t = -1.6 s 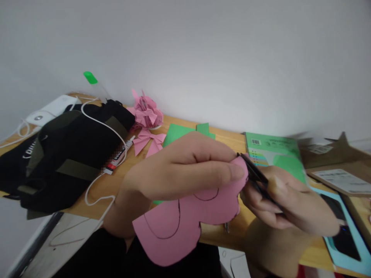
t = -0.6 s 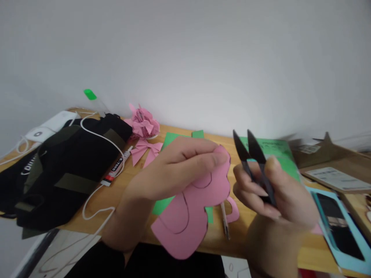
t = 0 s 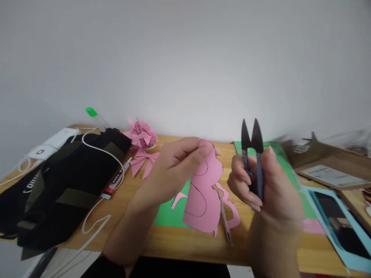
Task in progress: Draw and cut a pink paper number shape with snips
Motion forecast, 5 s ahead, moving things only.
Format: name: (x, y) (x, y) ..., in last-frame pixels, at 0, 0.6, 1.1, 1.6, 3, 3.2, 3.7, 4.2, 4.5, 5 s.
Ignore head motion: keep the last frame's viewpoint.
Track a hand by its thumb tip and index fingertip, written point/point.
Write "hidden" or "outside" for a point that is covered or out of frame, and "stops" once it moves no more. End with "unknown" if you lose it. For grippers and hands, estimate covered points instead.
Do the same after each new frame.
pink scalloped paper cutout with drawn curves: (203, 188) (163, 183) (161, 200) (165, 203) (165, 200) stops
blue-handled thread snips: (253, 158) (225, 179) (203, 193) (201, 200) stops
thin scalloped pink paper offcut: (180, 198) (180, 198) (180, 198) (180, 198) (205, 216) (197, 215) (179, 234) (184, 229) (174, 244) (173, 246)
pink 3-shaped paper offcut: (228, 204) (228, 204) (228, 202) (228, 201) (237, 208) (246, 208) (217, 219) (190, 231) (185, 229) (185, 225)
left hand: (212, 145)/(218, 160) (173, 159)/(167, 168) (161, 181)/(160, 180) (160, 197)/(159, 190) (171, 202)/(178, 198) (171, 198)/(179, 196) (185, 202)/(186, 208) (157, 259)/outside (154, 250)/(157, 266) (163, 258)/(165, 260)
right hand: (269, 141)/(248, 183) (218, 181)/(224, 186) (211, 194)/(210, 186) (231, 206)/(237, 204) (235, 208)/(240, 211) (247, 213)/(250, 213) (217, 223)/(221, 217) (192, 237)/(197, 238) (185, 232)/(190, 233) (188, 241)/(193, 250)

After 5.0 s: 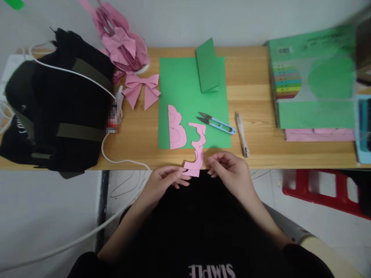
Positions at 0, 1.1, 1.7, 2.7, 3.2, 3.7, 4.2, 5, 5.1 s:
thin scalloped pink paper offcut: (197, 151) (202, 153) (240, 145) outside (311, 117) hidden hidden hidden hidden
pink 3-shaped paper offcut: (199, 148) (207, 155) (249, 148) outside (331, 120) (312, 110) hidden hidden hidden
green pack of colored paper: (314, 80) (314, 80) (314, 80) (316, 81) outside outside (321, 83) (314, 81) (314, 81)
left hand: (183, 171)/(185, 173) (206, 188)/(204, 186) (205, 176)/(205, 181) (285, 123)/(285, 114) (370, 15)/(344, 38) (370, 23)/(343, 46) (273, 123)/(274, 123) (170, 124)/(172, 108) (172, 126)/(172, 107)
right hand: (205, 157)/(210, 164) (206, 168)/(206, 170) (264, 166)/(260, 164) outside (344, 113)/(339, 119) (341, 96)/(335, 98) (346, 133)/(337, 135) (242, 136)/(240, 122) (234, 133)/(234, 118)

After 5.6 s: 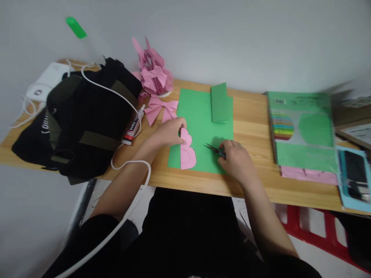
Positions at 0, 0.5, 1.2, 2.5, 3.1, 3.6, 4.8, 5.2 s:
pink scalloped paper cutout with drawn curves: (187, 150) (220, 136) hidden hidden hidden hidden hidden hidden
blue-handled thread snips: (220, 151) (262, 143) hidden hidden hidden hidden hidden hidden
left hand: (183, 143)/(183, 132) (221, 114)/(205, 119) unknown
right hand: (224, 156)/(218, 150) (242, 136)/(228, 145) unknown

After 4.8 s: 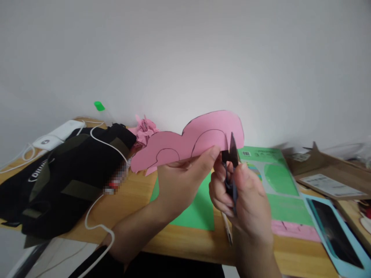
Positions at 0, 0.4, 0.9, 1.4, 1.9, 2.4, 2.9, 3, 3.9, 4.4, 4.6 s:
left hand: (219, 146)/(216, 152) (220, 147)/(216, 150) (221, 146)/(216, 152) (221, 146)/(216, 151) (224, 147)/(217, 151) (226, 149)/(223, 154) (231, 150)/(224, 153) (229, 150)/(224, 153) (225, 149)/(225, 155) (224, 149)/(228, 154) (224, 150)/(229, 153)
right hand: (238, 159)/(223, 183) (237, 159)/(225, 184) (238, 158)/(224, 183) (237, 158)/(225, 185) (239, 159)/(229, 186) (240, 161)/(229, 186) (242, 161)/(231, 188) (243, 161)/(231, 189) (243, 160)/(231, 189) (245, 160)/(229, 186) (244, 159)/(228, 184)

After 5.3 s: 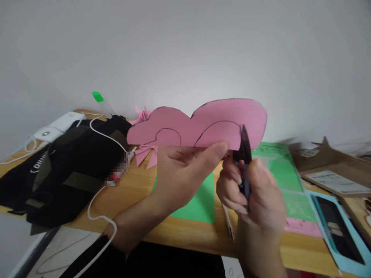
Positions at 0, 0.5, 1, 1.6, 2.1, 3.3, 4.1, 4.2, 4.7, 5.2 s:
pink scalloped paper cutout with drawn curves: (194, 130) (196, 128) (196, 128) (197, 128) (199, 126) (200, 123) (200, 124) (200, 123) (202, 119) (204, 114)
left hand: (233, 140)/(235, 148) (228, 141)/(239, 148) (229, 144)/(238, 150) (233, 144)/(240, 150) (238, 146)/(240, 147) (240, 151)/(234, 157) (241, 151)/(238, 155) (242, 151)/(238, 155) (239, 150)/(229, 156) (230, 147)/(222, 161)
right hand: (254, 154)/(235, 182) (252, 155)/(235, 181) (253, 155)/(237, 184) (258, 156)/(239, 185) (257, 156)/(240, 184) (261, 157)/(241, 186) (259, 157)/(237, 183) (259, 157)/(238, 184) (259, 158)/(241, 187) (261, 159)/(242, 188)

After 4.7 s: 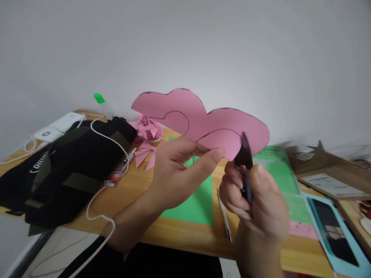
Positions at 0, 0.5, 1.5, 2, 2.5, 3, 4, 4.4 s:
pink scalloped paper cutout with drawn curves: (202, 124) (204, 119) (197, 108) (214, 122) (223, 130) (217, 112) (212, 108) (213, 109)
blue-handled thread snips: (246, 171) (246, 171) (236, 184) (290, 162) (291, 160) (298, 160) (244, 176) (244, 172)
left hand: (236, 153)/(227, 159) (227, 150)/(220, 164) (220, 136)/(211, 155) (231, 148)/(212, 166) (236, 148)/(217, 161) (233, 145)/(218, 167) (227, 146)/(220, 168) (225, 148)/(220, 169)
right hand: (255, 162)/(238, 189) (257, 163)/(239, 190) (248, 171)/(234, 197) (266, 159)/(259, 163) (244, 159)/(250, 165) (262, 161)/(253, 167) (251, 155)/(237, 194) (250, 154)/(239, 192)

